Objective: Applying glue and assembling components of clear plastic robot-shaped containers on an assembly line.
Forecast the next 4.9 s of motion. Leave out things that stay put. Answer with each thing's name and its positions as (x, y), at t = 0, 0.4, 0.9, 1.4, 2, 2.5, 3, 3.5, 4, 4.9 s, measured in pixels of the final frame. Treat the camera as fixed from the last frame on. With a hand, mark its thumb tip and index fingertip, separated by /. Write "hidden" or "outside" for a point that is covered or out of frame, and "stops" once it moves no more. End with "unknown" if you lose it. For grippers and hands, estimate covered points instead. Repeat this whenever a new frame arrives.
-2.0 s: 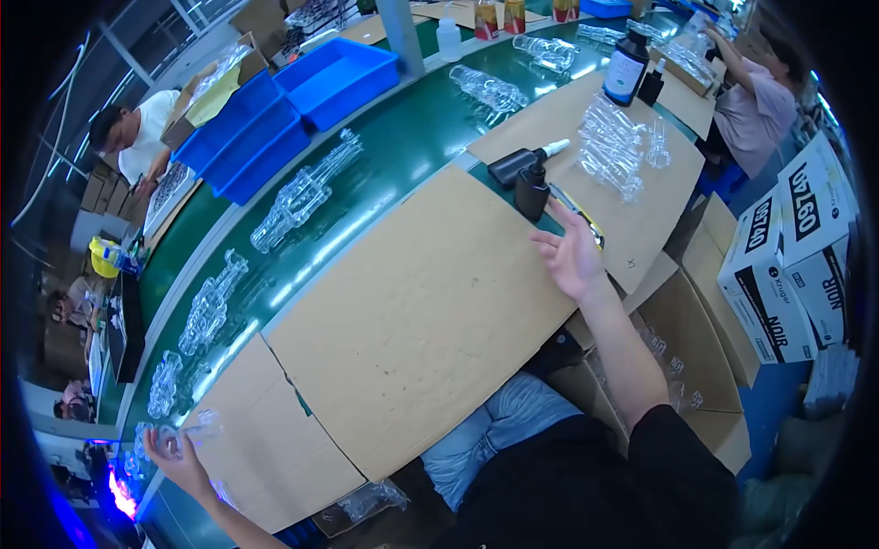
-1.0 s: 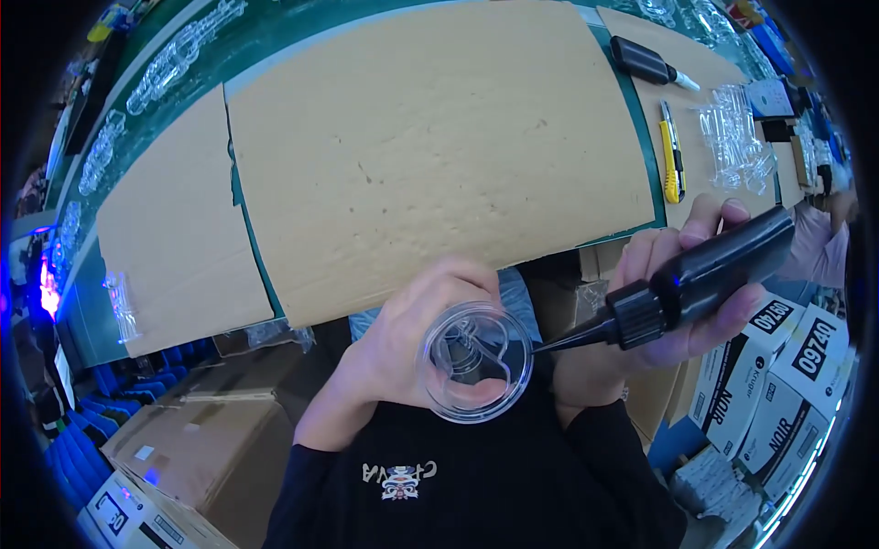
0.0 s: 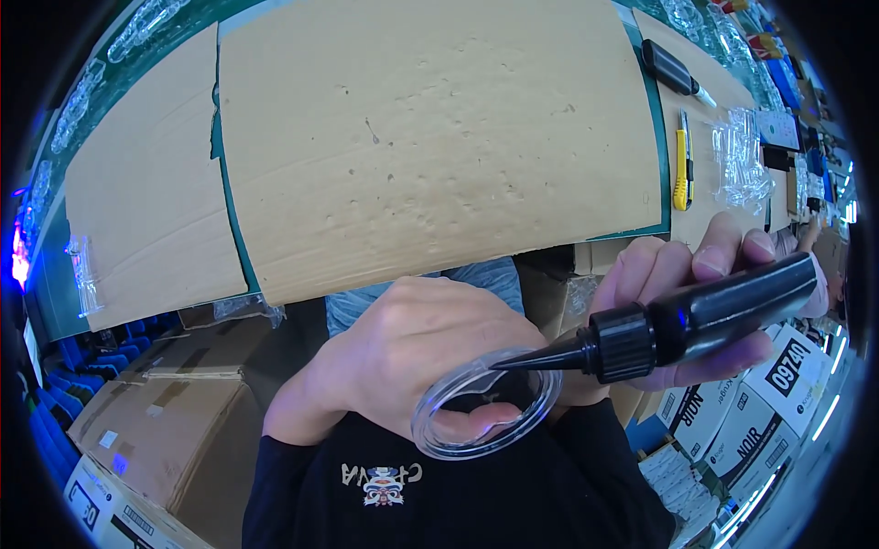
black glue bottle with black nozzle: (691, 320) (690, 340) (694, 355) (695, 358) (701, 368) (707, 365) (706, 374) (708, 383) (705, 385) (704, 394)
clear plastic robot legs with round rim: (481, 395) (482, 404) (479, 410) (477, 410) (471, 412) (471, 406) (463, 408) (462, 409) (454, 405) (456, 404)
left hand: (522, 396)/(535, 350) (517, 404)/(536, 359) (514, 416)/(541, 374) (514, 416)/(538, 374) (511, 418)/(533, 377) (514, 415)/(531, 373) (510, 414)/(527, 375) (507, 416)/(525, 377) (504, 416)/(521, 374) (510, 418)/(522, 371)
right hand: (763, 364)/(762, 236) (760, 397)/(770, 257) (742, 420)/(771, 283) (734, 427)/(772, 290) (728, 445)/(778, 309) (731, 445)/(774, 311) (712, 457)/(771, 331) (707, 467)/(771, 347) (700, 470)/(766, 356) (694, 478)/(765, 371)

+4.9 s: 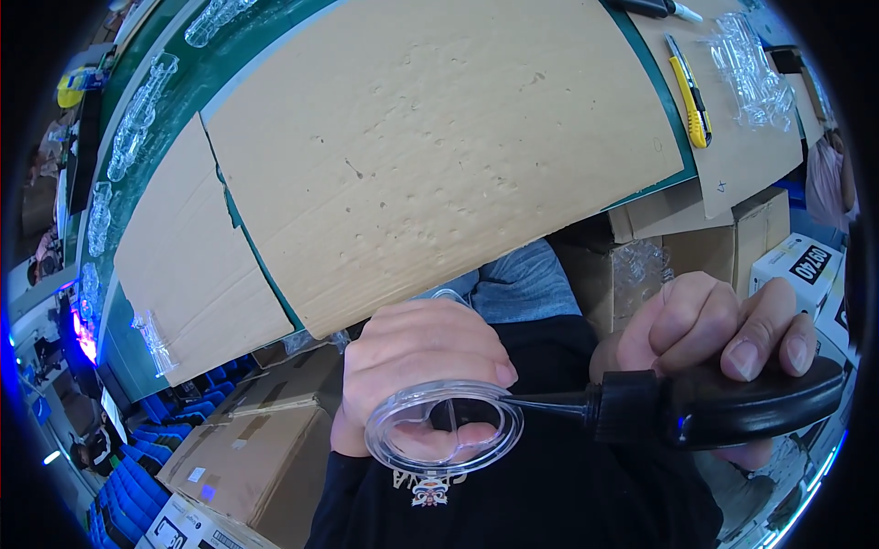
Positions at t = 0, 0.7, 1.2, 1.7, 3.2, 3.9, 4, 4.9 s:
black glue bottle with black nozzle: (702, 406) (705, 407) (709, 396) (721, 373) (722, 391) (720, 401) (721, 401) (718, 409)
clear plastic robot legs with round rim: (444, 416) (446, 414) (449, 412) (478, 416) (489, 420) (479, 417) (479, 416) (469, 410)
right hand: (704, 500)/(796, 364) (707, 495)/(794, 366) (727, 481)/(796, 352) (748, 453)/(803, 312) (743, 474)/(808, 342) (733, 486)/(804, 357) (733, 487)/(805, 358) unknown

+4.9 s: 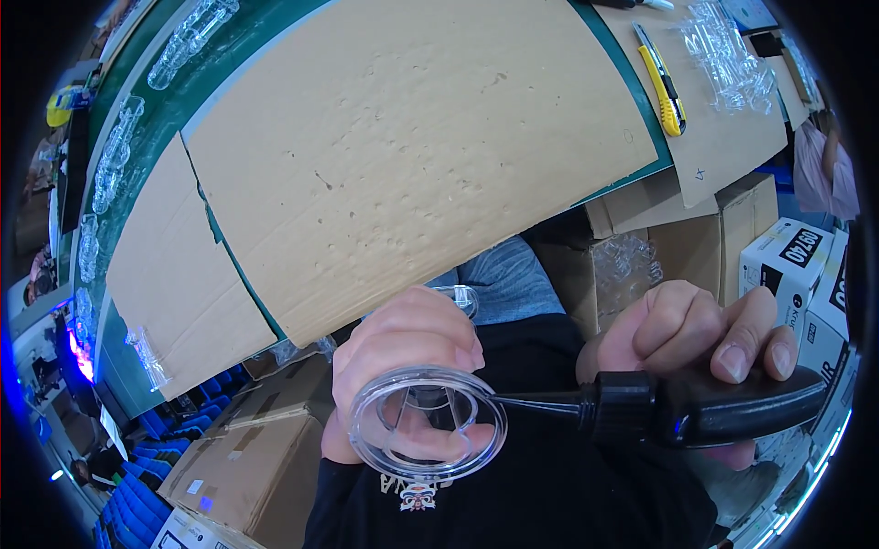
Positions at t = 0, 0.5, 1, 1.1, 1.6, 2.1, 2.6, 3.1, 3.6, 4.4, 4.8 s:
black glue bottle with black nozzle: (690, 407) (689, 411) (687, 417) (687, 419) (687, 423) (682, 432) (707, 380) (703, 369) (692, 375) (696, 388) (699, 391)
clear plastic robot legs with round rim: (430, 412) (426, 409) (422, 406) (422, 406) (421, 403) (421, 401) (436, 395) (464, 395) (465, 409) stops

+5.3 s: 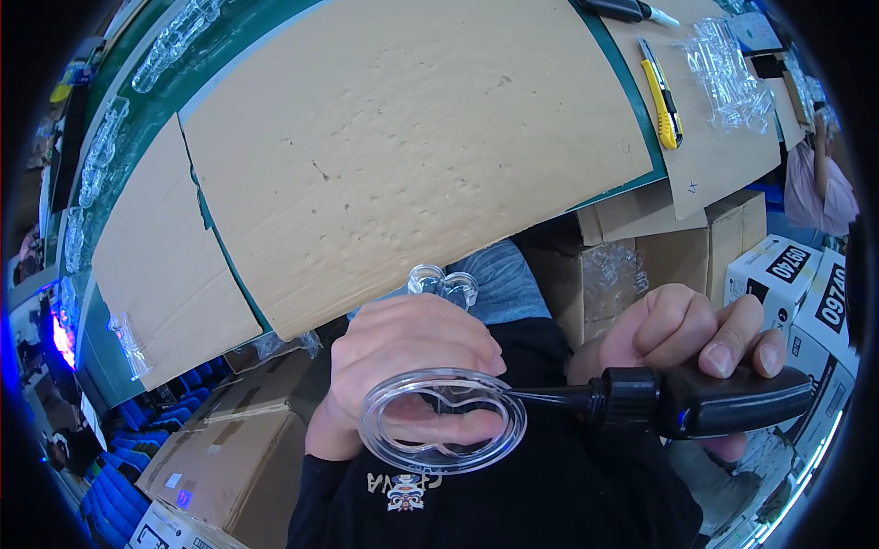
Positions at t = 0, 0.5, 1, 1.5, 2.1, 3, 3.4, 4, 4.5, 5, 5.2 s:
black glue bottle with black nozzle: (691, 401) (691, 410) (689, 418) (684, 427) (687, 424) (686, 424) (680, 430) (673, 440) (675, 445) (674, 439) (673, 436)
clear plastic robot legs with round rim: (442, 406) (438, 404) (430, 403) (423, 400) (428, 396) (437, 411) (440, 409) (435, 406) (434, 405) (432, 394) (434, 390)
left hand: (509, 408)/(489, 377) (505, 408)/(484, 373) (500, 406)/(474, 370) (500, 405)/(468, 362) (490, 424)/(461, 340) (506, 422)/(490, 365) (504, 417)/(490, 359) (502, 417)/(483, 352) (502, 412)/(478, 345) (500, 389)/(475, 334) (499, 387)/(471, 325)
right hand: (705, 480)/(773, 364) (694, 489)/(772, 374) (695, 499)/(769, 389) (697, 513)/(761, 406) (690, 506)/(766, 400) (679, 499)/(768, 402) (676, 506)/(760, 416) (663, 513)/(748, 433) (664, 519)/(751, 437) (665, 516)/(747, 433) (666, 512)/(749, 432)

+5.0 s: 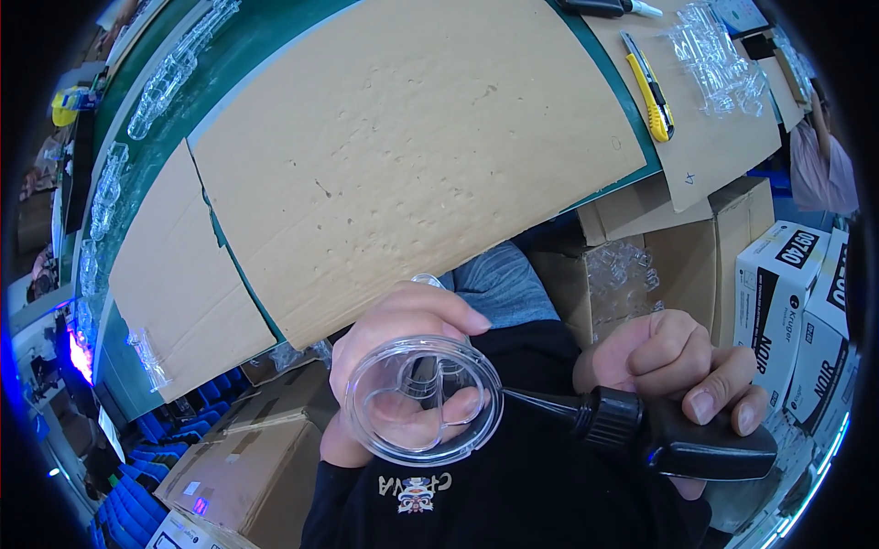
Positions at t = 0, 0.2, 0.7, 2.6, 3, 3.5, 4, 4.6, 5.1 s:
black glue bottle with black nozzle: (668, 435) (667, 431) (663, 434) (662, 438) (663, 436) (662, 438) (699, 328) (642, 54) (634, 22)
clear plastic robot legs with round rim: (424, 393) (427, 388) (422, 385) (424, 371) (425, 365) (423, 367) (423, 365) (328, 310) (287, 213)
left hand: (491, 388)/(461, 334) (493, 386)/(456, 326) (490, 389)/(450, 314) (493, 396)/(431, 293) (498, 382)/(436, 287) (502, 382)/(431, 285) (495, 383)/(431, 285) (401, 324)/(334, 242) (341, 225)/(285, 157)
right hand: (662, 515)/(744, 427) (663, 511)/(746, 425) (652, 510)/(743, 432) (649, 513)/(741, 441) (659, 514)/(742, 435) (658, 516)/(737, 436) (756, 368)/(750, 238) (641, 63)/(617, 46) (670, 89)/(639, 64)

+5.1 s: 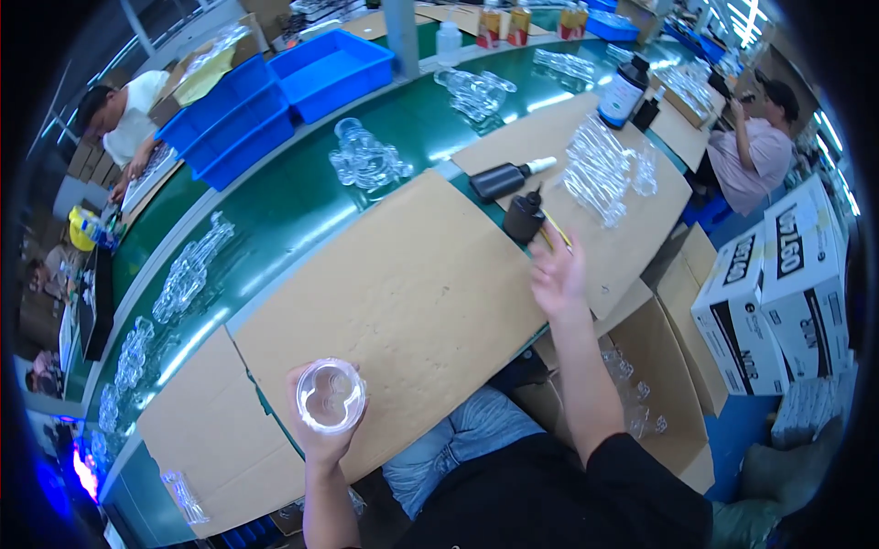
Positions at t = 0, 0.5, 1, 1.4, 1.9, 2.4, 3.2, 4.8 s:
clear plastic robot legs with round rim: (331, 395) (331, 375) (323, 361) (360, 387) (380, 446) (398, 442) (397, 429) (408, 434)
clear plastic robot torso with arms: (367, 156) (367, 156) (356, 136) (503, 216) (552, 247) (572, 313) (498, 370) (489, 365)
left hand: (368, 400)/(324, 359) (362, 383)/(326, 350) (354, 366)/(313, 342) (381, 401)/(322, 364) (413, 450)/(364, 404) (419, 445)/(384, 407) (417, 421)/(382, 395) (417, 427)/(386, 402)
right hand: (569, 229)/(543, 220) (352, 135)/(362, 125) (345, 83)/(334, 98) (577, 129)/(482, 105) (667, 183)/(580, 143) (736, 359)/(651, 202) (616, 449)/(546, 267) (620, 428)/(502, 237)

